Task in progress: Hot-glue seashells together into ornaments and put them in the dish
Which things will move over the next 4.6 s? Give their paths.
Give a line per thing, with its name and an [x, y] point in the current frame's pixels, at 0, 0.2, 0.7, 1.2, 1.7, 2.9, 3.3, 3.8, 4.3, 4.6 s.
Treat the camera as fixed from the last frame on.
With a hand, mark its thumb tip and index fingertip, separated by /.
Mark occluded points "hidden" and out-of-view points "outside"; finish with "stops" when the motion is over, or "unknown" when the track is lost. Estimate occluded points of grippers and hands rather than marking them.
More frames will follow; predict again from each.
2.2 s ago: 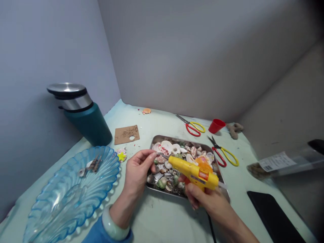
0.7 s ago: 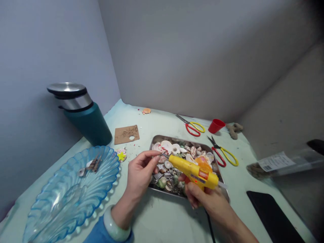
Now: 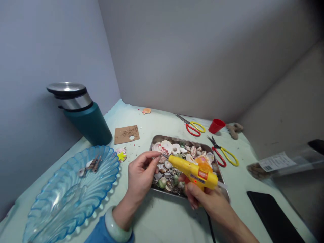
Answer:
yellow hot glue gun: [196, 173] [195, 174] [196, 173] [196, 172] [195, 173] [191, 182] [191, 185] stops
round gray-white seashell: [168, 165] [168, 165] [168, 165] [168, 165] [168, 165] [168, 165] [173, 160] [182, 152] [177, 153] [174, 152]
left hand: [160, 158]/[161, 155] [159, 158]/[160, 155] [159, 156]/[158, 156] [157, 154]/[157, 154] [159, 155]/[158, 155] [157, 153]/[155, 155] stops
right hand: [187, 180]/[179, 182] [187, 181]/[178, 183] [188, 181]/[179, 182] [186, 180]/[179, 180] [187, 180]/[179, 181] [183, 168]/[183, 163] [168, 162]/[165, 163] [179, 151]/[174, 145] [181, 151]/[174, 146] [176, 154]/[175, 148]

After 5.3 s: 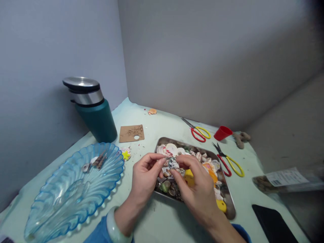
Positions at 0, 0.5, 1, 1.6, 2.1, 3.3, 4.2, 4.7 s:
round gray-white seashell: [173, 163] [172, 164] [173, 163] [175, 161] [173, 162] [178, 168] [176, 163] [174, 163]
left hand: [166, 158]/[164, 158] [167, 160]/[166, 159] [165, 157]/[166, 156] [176, 170]/[172, 157] [175, 167]/[171, 157] [177, 175]/[178, 163] [174, 164]/[173, 159] [173, 169]/[171, 157]
right hand: [176, 170]/[176, 164] [176, 170]/[176, 164] [176, 170]/[176, 163] [183, 161]/[174, 158] [185, 162]/[181, 155] [187, 166]/[183, 169] [187, 164]/[183, 164] [179, 169]/[179, 168]

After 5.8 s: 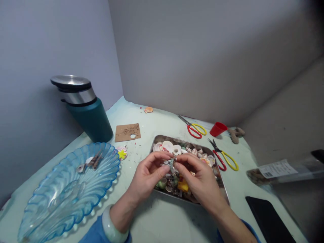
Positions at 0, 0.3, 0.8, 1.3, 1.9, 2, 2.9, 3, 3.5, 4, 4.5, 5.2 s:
round gray-white seashell: [171, 163] [168, 162] [169, 162] [172, 162] [172, 163] [172, 162] [174, 163] [174, 162] [175, 163] [177, 162] [177, 163] [176, 165]
left hand: [169, 167]/[170, 161] [166, 163]/[163, 158] [166, 161]/[165, 157] [170, 166]/[168, 159] [169, 167]/[168, 163] [169, 168]/[169, 163] [166, 162]/[166, 166] [165, 161]/[167, 163] [162, 157]/[165, 160] [163, 160]/[162, 161] [163, 159]/[159, 165] [165, 167]/[175, 166]
right hand: [177, 162]/[174, 163] [174, 167]/[174, 164] [177, 167]/[172, 165] [180, 166]/[175, 164] [179, 166]/[175, 162] [179, 166]/[175, 162] [179, 168]/[174, 162] [179, 167]/[174, 162] [180, 169]/[175, 164] [181, 167]/[176, 162] [181, 169]/[177, 163] [180, 172]/[172, 159]

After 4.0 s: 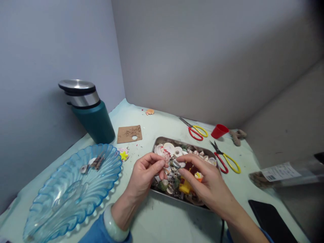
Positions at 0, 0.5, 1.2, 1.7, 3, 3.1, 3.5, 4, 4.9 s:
round gray-white seashell: [178, 163] [178, 165] [177, 166] [174, 164] [172, 169] [172, 169] [174, 168] [175, 169] [174, 166]
left hand: [164, 161]/[163, 163] [164, 160]/[161, 166] [167, 168]/[176, 168] [169, 167]/[169, 166] [172, 167]/[168, 168] [172, 167]/[168, 168] [171, 166]/[169, 165] [175, 175]/[176, 163] [173, 171]/[174, 162]
right hand: [182, 168]/[178, 163] [182, 170]/[178, 165] [181, 173]/[174, 161] [182, 172]/[178, 161] [176, 174]/[169, 163] [175, 175]/[169, 164] [177, 173]/[171, 163] [178, 174]/[170, 160] [179, 172]/[172, 162]

